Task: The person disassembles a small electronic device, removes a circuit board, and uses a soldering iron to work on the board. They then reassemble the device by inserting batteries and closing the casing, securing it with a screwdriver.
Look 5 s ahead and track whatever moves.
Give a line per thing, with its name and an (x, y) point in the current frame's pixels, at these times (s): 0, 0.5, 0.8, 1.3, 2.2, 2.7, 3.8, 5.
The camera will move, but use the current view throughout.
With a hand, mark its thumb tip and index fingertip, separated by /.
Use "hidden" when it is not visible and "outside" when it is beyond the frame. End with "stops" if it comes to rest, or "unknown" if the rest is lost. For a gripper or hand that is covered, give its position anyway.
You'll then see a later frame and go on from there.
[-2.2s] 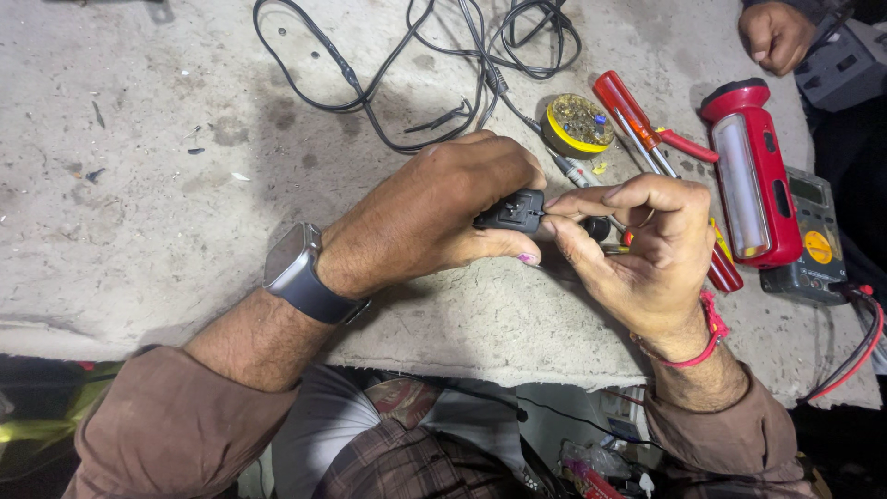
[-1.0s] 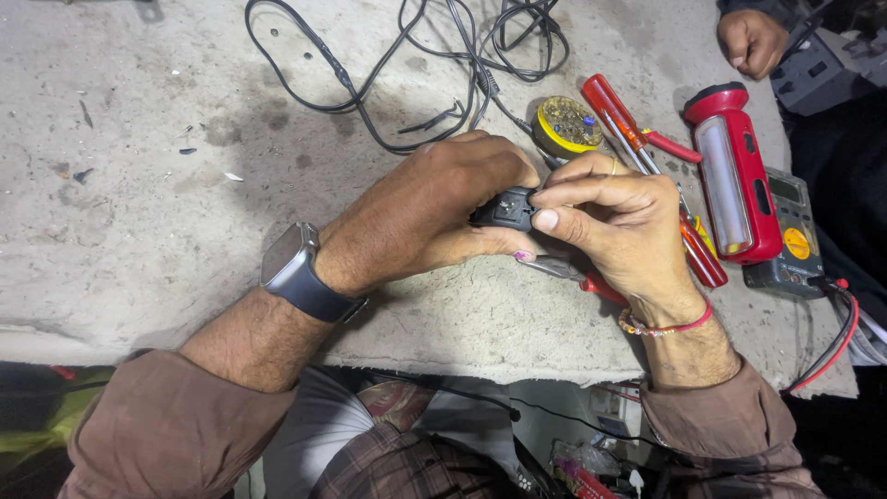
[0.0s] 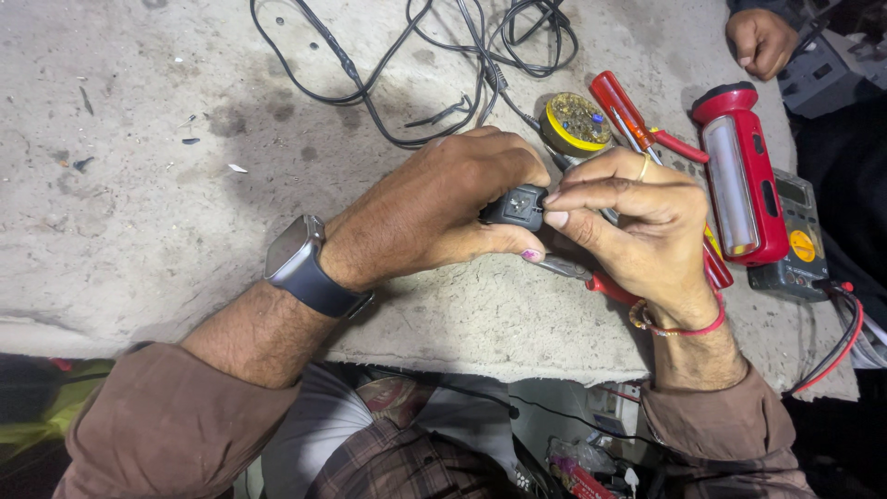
right hand: (553, 217)/(555, 199) (547, 223)/(548, 206) (544, 223)/(547, 207) (549, 222)/(553, 199) (543, 217)/(554, 205) (553, 211)/(561, 196) (548, 203)/(555, 196) (571, 202)/(560, 181)

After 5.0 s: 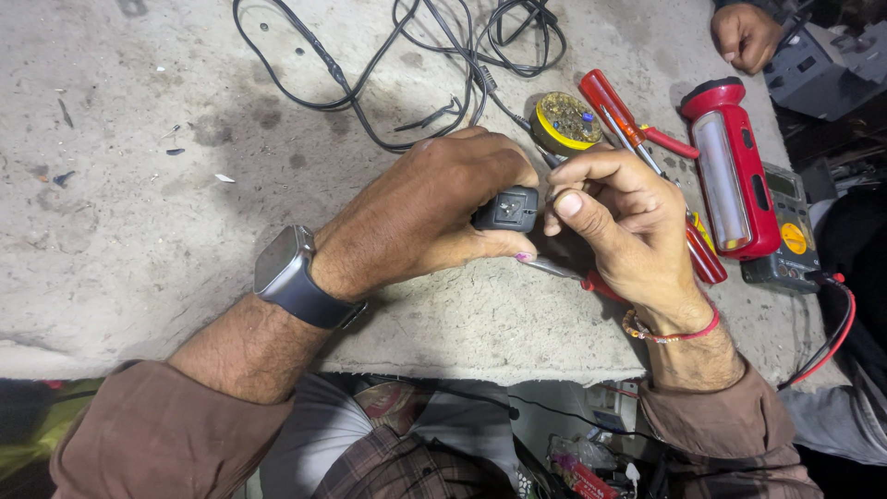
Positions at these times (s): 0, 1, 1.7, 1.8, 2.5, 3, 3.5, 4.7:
right hand: (566, 202)/(555, 181) (540, 230)/(544, 206) (539, 227)/(545, 212) (538, 228)/(544, 212) (546, 221)/(547, 196) (546, 203)/(548, 190) (548, 211)/(548, 200) (550, 197)/(549, 189)

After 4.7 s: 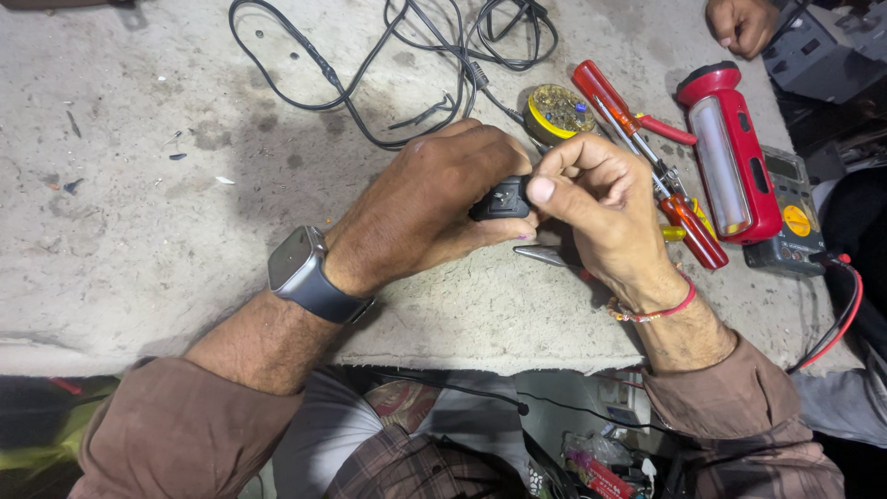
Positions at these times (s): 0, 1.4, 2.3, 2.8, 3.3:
black power adapter: (502, 200) (478, 214) (462, 197) (427, 185) (425, 197)
left hand: (530, 245)/(522, 175) (510, 279)/(496, 135) (466, 227)/(473, 166) (454, 214)/(429, 159) (440, 217)/(425, 168)
right hand: (543, 185)/(543, 178) (486, 229)/(489, 177) (471, 228)/(479, 173) (620, 145)/(637, 124) (687, 140)/(697, 130)

